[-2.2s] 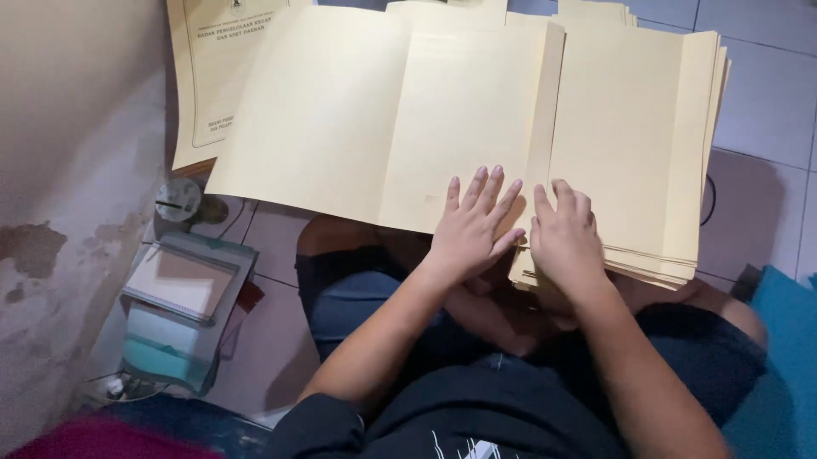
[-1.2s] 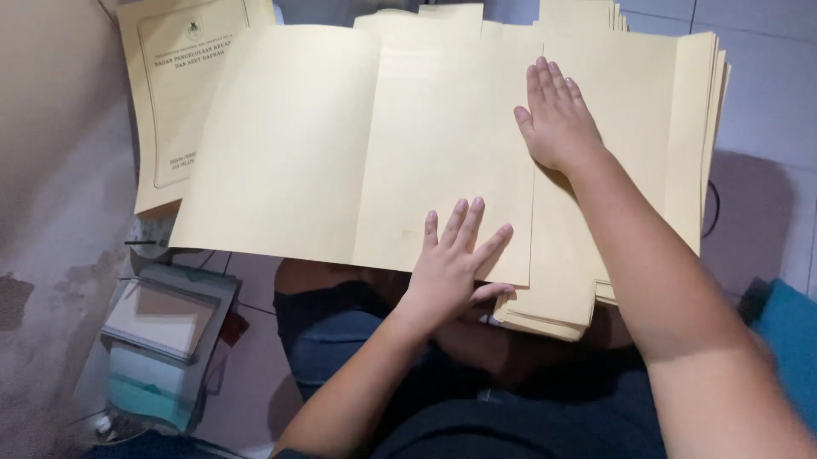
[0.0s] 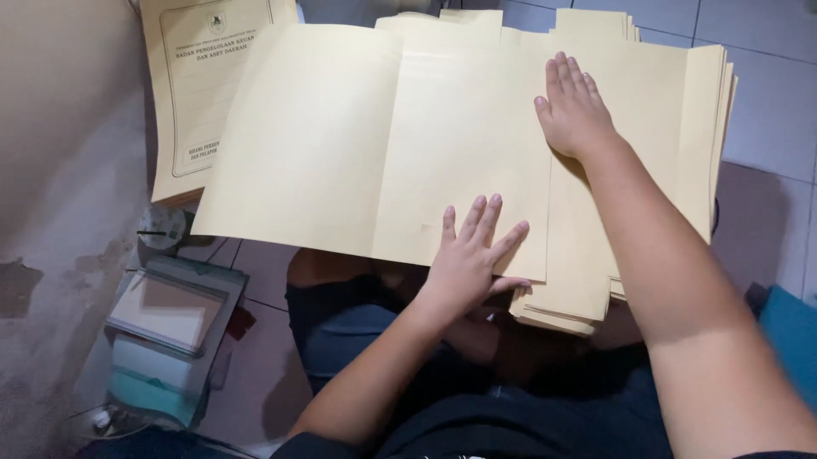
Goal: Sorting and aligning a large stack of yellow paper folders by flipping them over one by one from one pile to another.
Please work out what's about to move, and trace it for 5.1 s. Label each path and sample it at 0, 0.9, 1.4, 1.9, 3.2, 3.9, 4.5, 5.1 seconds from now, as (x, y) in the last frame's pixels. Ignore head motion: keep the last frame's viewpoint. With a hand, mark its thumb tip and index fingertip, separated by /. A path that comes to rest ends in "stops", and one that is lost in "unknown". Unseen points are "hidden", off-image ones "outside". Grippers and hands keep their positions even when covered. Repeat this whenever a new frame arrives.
yellow paper folder: (387, 147) (443, 198) (589, 214) (519, 169) (529, 161) (541, 160) (515, 157) (527, 164)
left hand: (529, 286)/(525, 223) (505, 338)/(521, 328) (407, 213)/(413, 220) (455, 195)/(422, 144) (454, 138)/(424, 104) (471, 161)/(457, 119) (423, 131)/(406, 96) (470, 208)/(436, 165)
right hand: (540, 96)/(553, 61) (652, 210)/(640, 187) (707, 212)/(719, 222) (613, 174)/(623, 142) (589, 127)/(611, 87) (576, 161)/(602, 121) (586, 112)/(598, 74) (591, 196)/(632, 160)

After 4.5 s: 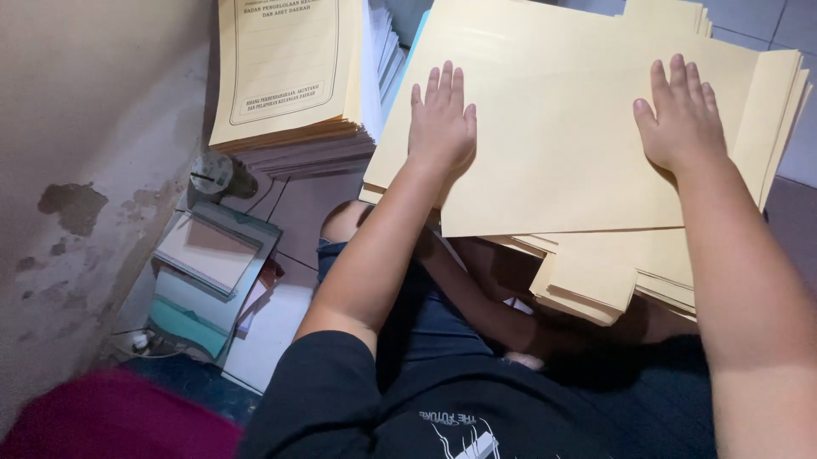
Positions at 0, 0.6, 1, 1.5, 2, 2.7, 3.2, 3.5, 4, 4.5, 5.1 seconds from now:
yellow paper folder: (559, 140) (572, 144) (567, 142) (561, 148) (583, 150) (386, 67) (271, 56) (276, 65) (260, 65) (286, 68) (286, 68)
left hand: (470, 106)/(458, 69) (507, 187)/(478, 141) (515, 132)/(507, 92) (486, 117)/(468, 78) (466, 220)/(474, 216) (256, 171)/(298, 176) (247, 131)/(229, 103) (251, 140)/(215, 105) (241, 137)/(201, 103) (546, 243)/(564, 224) (541, 290)/(586, 221)
right hand: (640, 102)/(660, 64) (633, 188)/(682, 156) (519, 136)/(523, 103) (633, 136)/(673, 98) (640, 190)/(670, 154) (467, 155)/(503, 96) (342, 85)/(346, 40) (350, 93)/(354, 48) (333, 102)/(360, 57) (596, 254)/(598, 239) (582, 308)/(598, 247)

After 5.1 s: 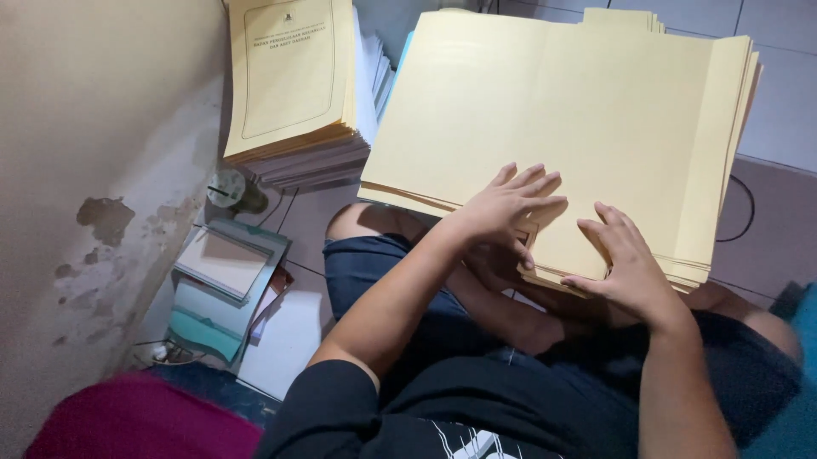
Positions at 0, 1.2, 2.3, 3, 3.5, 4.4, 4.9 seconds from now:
left hand: (529, 269)/(565, 200) (553, 231)/(558, 162) (529, 202)/(552, 192) (536, 203)/(554, 187) (535, 210)/(551, 194) (543, 200)/(551, 199) (540, 210)/(559, 196)
right hand: (569, 281)/(579, 223) (598, 218)/(616, 196) (555, 208)/(582, 177) (577, 215)/(606, 184) (604, 225)/(616, 190) (577, 255)/(571, 252) (562, 213)/(586, 185)

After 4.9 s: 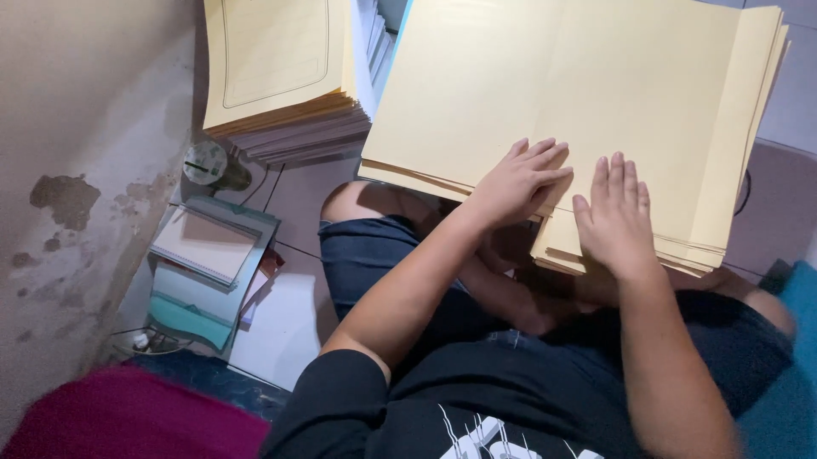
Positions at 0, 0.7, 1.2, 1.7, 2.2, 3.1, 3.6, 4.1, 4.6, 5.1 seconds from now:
yellow paper folder: (551, 108) (553, 114) (556, 108) (556, 104) (556, 108) (452, 113) (488, 111) (500, 110) (527, 110) (547, 105)
left hand: (550, 190)/(571, 176) (538, 185)/(564, 178) (558, 212)/(567, 171) (390, 134)/(357, 123) (378, 132)/(368, 130) (287, 149)/(258, 140) (331, 149)/(287, 125) (557, 225)/(572, 193) (553, 220)/(593, 198) (545, 204)/(604, 182)
right hand: (576, 195)/(601, 164) (569, 181)/(592, 144) (592, 179)/(620, 146) (578, 214)/(603, 171) (567, 217)/(588, 175) (523, 191)/(536, 158) (633, 201)/(691, 169) (677, 203)/(695, 174) (695, 233)/(721, 195) (716, 219)/(746, 187)

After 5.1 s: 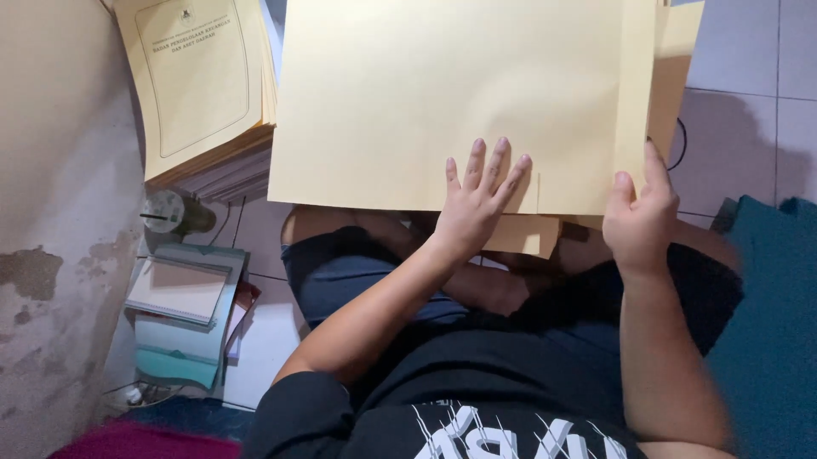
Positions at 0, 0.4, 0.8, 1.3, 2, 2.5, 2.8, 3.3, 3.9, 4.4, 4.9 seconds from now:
yellow paper folder: (457, 99) (458, 100) (446, 114) (443, 107) (440, 109) (446, 114) (450, 120) (540, 173) (502, 85) (478, 103) (481, 100)
left hand: (482, 191)/(525, 160) (497, 199)/(526, 168) (502, 216)/(522, 182) (539, 208)/(572, 183) (556, 236)/(578, 189) (555, 222)/(578, 187) (559, 225)/(582, 185) (584, 267)/(635, 268) (370, 72)/(365, 61) (487, 170)/(478, 133) (423, 90)/(392, 60)
right hand: (627, 174)/(645, 140) (612, 178)/(632, 153) (583, 189)/(575, 168) (577, 132)/(588, 92) (573, 105)/(591, 67) (578, 63)/(594, 27) (623, 82)/(622, 66) unknown

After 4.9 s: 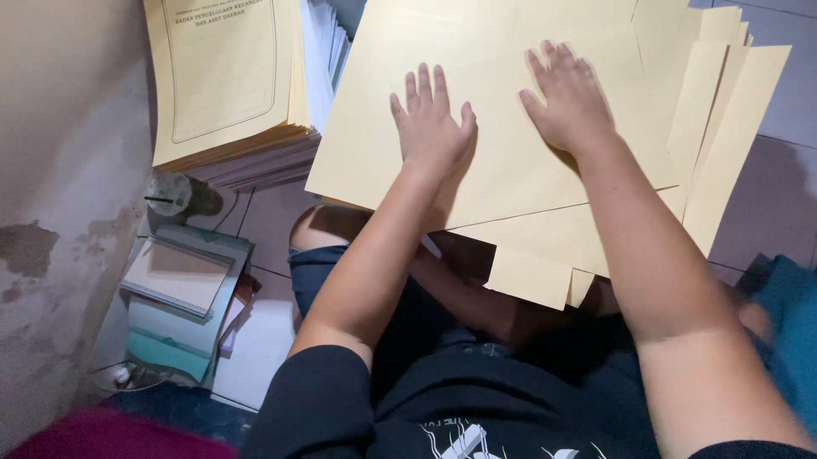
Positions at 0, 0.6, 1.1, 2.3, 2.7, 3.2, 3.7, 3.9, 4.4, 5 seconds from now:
yellow paper folder: (530, 128) (537, 127) (537, 127) (550, 131) (537, 137) (557, 133) (528, 137) (517, 136) (368, 174) (198, 68)
left hand: (468, 107)/(439, 68) (480, 114)/(458, 71) (472, 106)/(458, 67) (496, 93)/(497, 56) (460, 155)/(447, 111) (483, 231)/(497, 187) (437, 218)/(447, 225) (426, 208)/(433, 218) (307, 201)/(318, 181) (135, 127)/(153, 151)
right hand: (526, 92)/(536, 51) (623, 137)/(651, 96) (545, 90)/(556, 50) (500, 84)/(506, 44) (604, 112)/(645, 72) (559, 176)/(597, 140) (666, 215)/(665, 174) (635, 208)/(640, 176) (507, 192)/(542, 167) (290, 95)/(268, 66)

